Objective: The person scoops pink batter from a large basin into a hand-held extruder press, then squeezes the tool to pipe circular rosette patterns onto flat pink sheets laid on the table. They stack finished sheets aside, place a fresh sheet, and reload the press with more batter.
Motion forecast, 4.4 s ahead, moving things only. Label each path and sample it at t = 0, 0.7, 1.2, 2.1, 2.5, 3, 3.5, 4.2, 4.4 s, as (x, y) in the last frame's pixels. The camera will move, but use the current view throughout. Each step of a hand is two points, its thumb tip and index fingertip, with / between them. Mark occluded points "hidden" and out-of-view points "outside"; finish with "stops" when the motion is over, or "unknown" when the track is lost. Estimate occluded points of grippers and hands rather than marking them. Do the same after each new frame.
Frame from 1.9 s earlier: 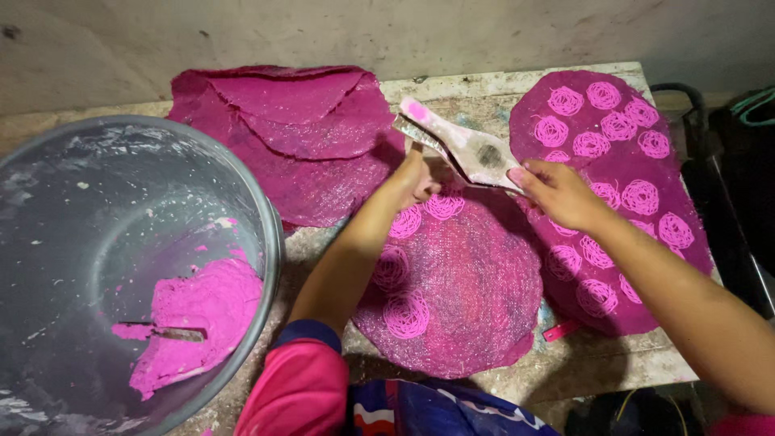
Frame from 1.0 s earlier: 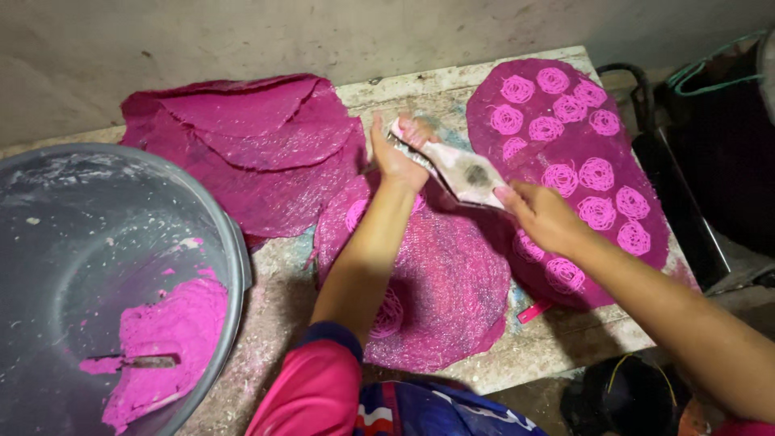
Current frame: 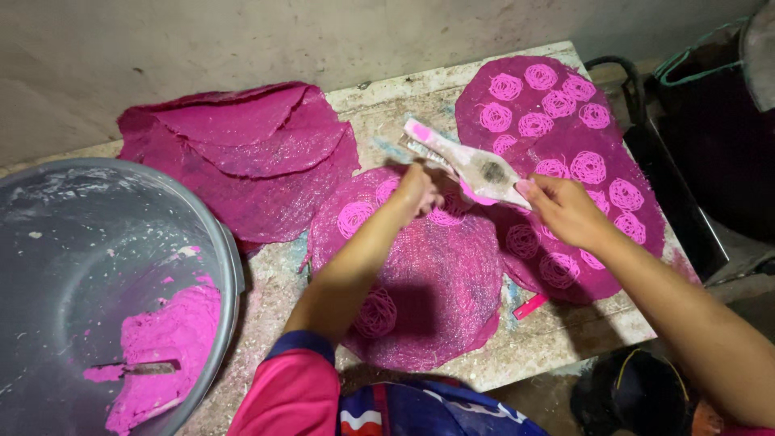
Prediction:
wooden hand extruder press: (482, 173) (462, 214) outside outside outside outside outside outside outside
flat wooden spatula: (136, 368) (136, 368) (136, 368) (113, 365) (117, 372) (122, 382) outside outside outside
left hand: (421, 146)/(449, 163) (445, 251)/(448, 214) outside outside outside outside outside outside outside
right hand: (522, 185)/(529, 206) (498, 260)/(500, 241) outside (154, 364)/(155, 343) (160, 321)/(164, 315) (151, 387)/(139, 378) (48, 407)/(49, 392) (12, 405)/outside (39, 419)/(10, 385)

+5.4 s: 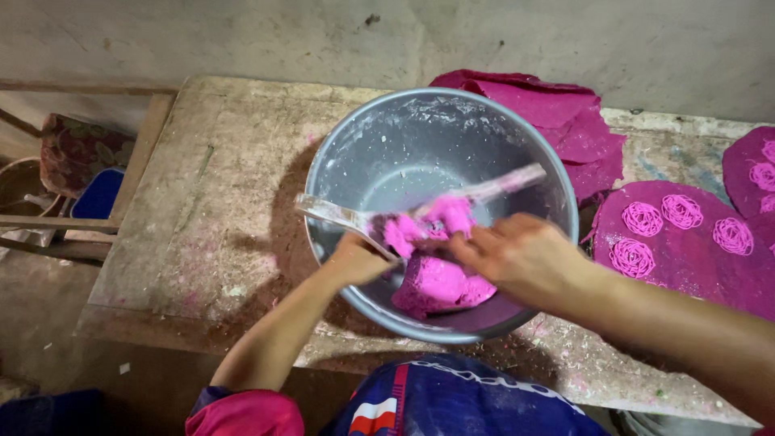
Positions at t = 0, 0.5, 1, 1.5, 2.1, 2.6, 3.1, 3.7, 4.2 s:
wooden hand extruder press: (400, 228) (389, 226) (381, 220) (367, 196) (371, 183) (523, 262) (697, 334) outside outside
flat wooden spatula: (434, 242) (438, 242) (439, 236) (414, 189) (409, 214) (411, 240) (413, 267) stops
left hand: (398, 252)/(400, 235) (407, 246)/(407, 199) (391, 232)/(387, 190) (386, 205)/(375, 169) (374, 195)/(355, 155) (476, 298)/(481, 296) (681, 353)/(682, 300) outside (717, 181)/(736, 169)
right hand: (486, 261)/(463, 240) (503, 239)/(488, 219) (504, 252)/(467, 223) (472, 235)/(455, 200) (450, 251)/(438, 225) (639, 248)/(613, 165) outside outside outside

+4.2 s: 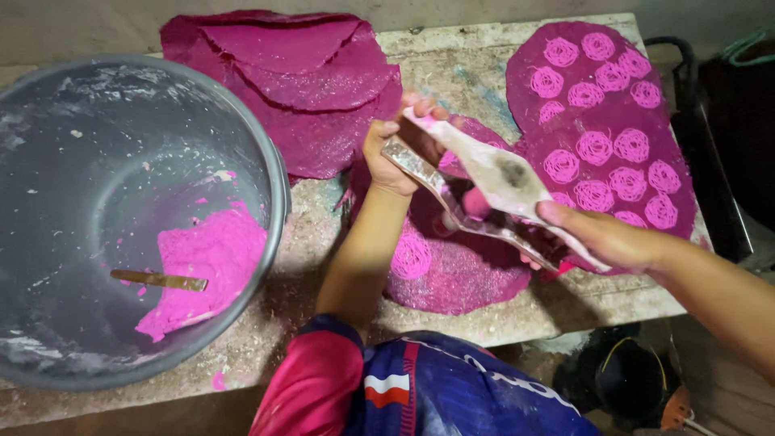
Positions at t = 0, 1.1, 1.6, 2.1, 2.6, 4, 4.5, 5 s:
wooden hand extruder press: (496, 188) (483, 162) (523, 165) (535, 173) (528, 168) (553, 229) (544, 226) (558, 225)
left hand: (388, 127)/(406, 108) (398, 100)/(429, 111) (426, 178)/(427, 157) (441, 93)/(464, 108) (439, 89)/(458, 107) (458, 134)/(481, 160) (459, 135)/(475, 158) (488, 153)/(518, 170)
right hand: (545, 208)/(515, 236) (524, 187)/(514, 211) (559, 200)/(536, 222) (575, 203)/(556, 234) (566, 195)/(559, 232) (589, 258)/(576, 283) (581, 254)/(571, 278) (596, 255)/(595, 280)

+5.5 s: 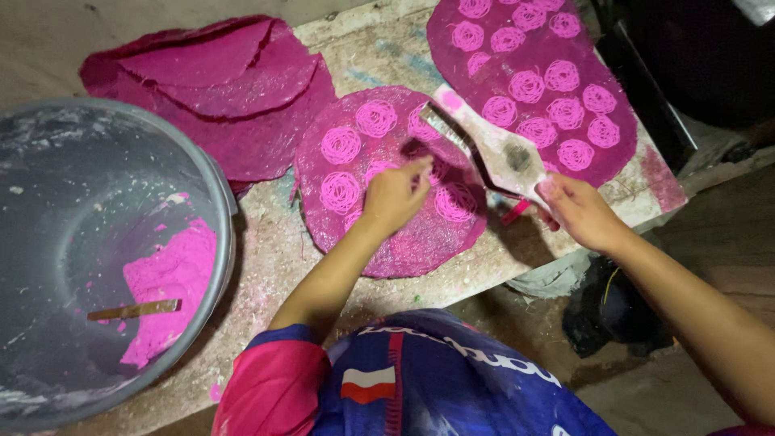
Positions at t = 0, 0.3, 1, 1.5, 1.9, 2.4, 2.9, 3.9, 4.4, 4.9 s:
wooden hand extruder press: (506, 160) (446, 187) (429, 192) (435, 173) (458, 133) (383, 52) (371, 57) stops
round pink mesh sheet: (390, 182) (390, 182) (390, 182) (390, 182) (390, 182) (390, 182) (391, 180) (393, 196) (513, 180) (597, 164)
left hand: (433, 160)/(428, 152) (332, 126)/(369, 144) (323, 144)/(349, 163) (384, 153)/(415, 174) (365, 207)/(358, 169) (305, 254)/(295, 235) (298, 163)/(289, 155) (303, 166)/(293, 163) (421, 105)/(421, 98) (535, 97)/(526, 82)
right hand: (538, 186)/(537, 209) (492, 203)/(495, 235) (461, 202)/(471, 202) (473, 193)/(486, 203) (488, 161)/(492, 168) (397, 62)/(420, 51) (481, 94)/(479, 75) (472, 182)/(474, 175) (601, 166)/(603, 159) (689, 191)/(698, 185)

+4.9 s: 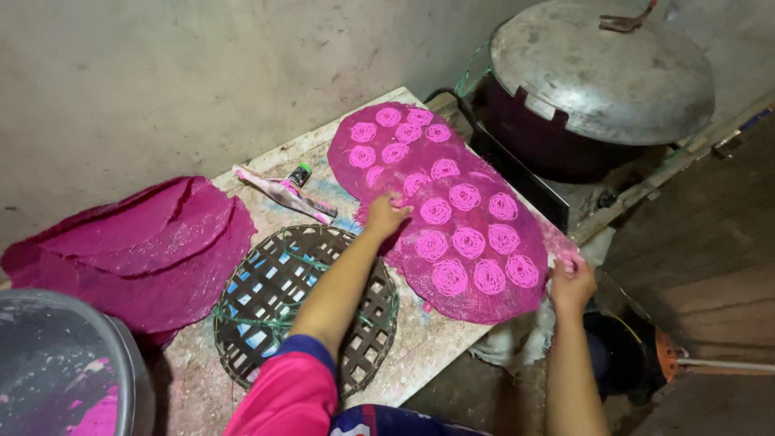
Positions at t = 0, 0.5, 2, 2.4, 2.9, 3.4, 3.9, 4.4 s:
wooden hand extruder press: (285, 193) (285, 193) (285, 193) (285, 193) (264, 175) outside outside outside
round pink mesh sheet: (470, 246) (425, 249) (425, 249) (425, 249) (425, 249) (425, 249) hidden hidden
round pink mesh sheet: (139, 260) (139, 260) (309, 287) (314, 308) (303, 308) stops
left hand: (416, 198)/(406, 188) (218, 374)/(206, 353) (242, 330)/(216, 313) (242, 349)/(214, 335) (195, 423)/(180, 395) outside outside outside
right hand: (561, 246)/(566, 240) (313, 336)/(301, 339) (371, 225)/(367, 210) (344, 222)/(343, 204) (268, 199)/(283, 175) outside outside outside

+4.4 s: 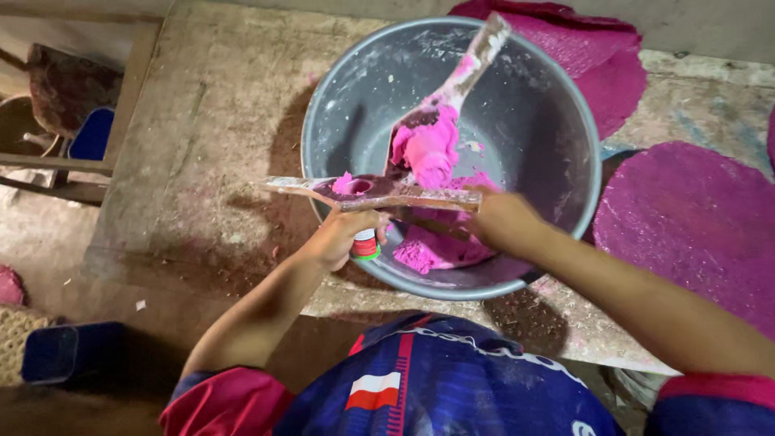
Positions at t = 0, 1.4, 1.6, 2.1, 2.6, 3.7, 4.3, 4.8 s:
wooden hand extruder press: (387, 182) (383, 115) (398, 108) (352, 117) (360, 196) (403, 207) (368, 161) (382, 138)
flat wooden spatula: (430, 224) (440, 131) (446, 128) (436, 149) (441, 216) hidden (443, 165) (438, 150)
left hand: (380, 221)/(386, 228) (404, 156)/(405, 147) (417, 151)/(418, 148) (376, 160)/(375, 150) (387, 203)/(364, 174) (408, 214)/(421, 178) (394, 175)/(386, 145) (393, 156)/(376, 117)
right hand: (465, 206)/(450, 193) (460, 170)/(455, 143) (460, 165)/(457, 138) (470, 177)/(463, 159) (497, 225)/(479, 216) (472, 237)/(446, 218) (499, 200)/(480, 174) (465, 195)/(455, 171)

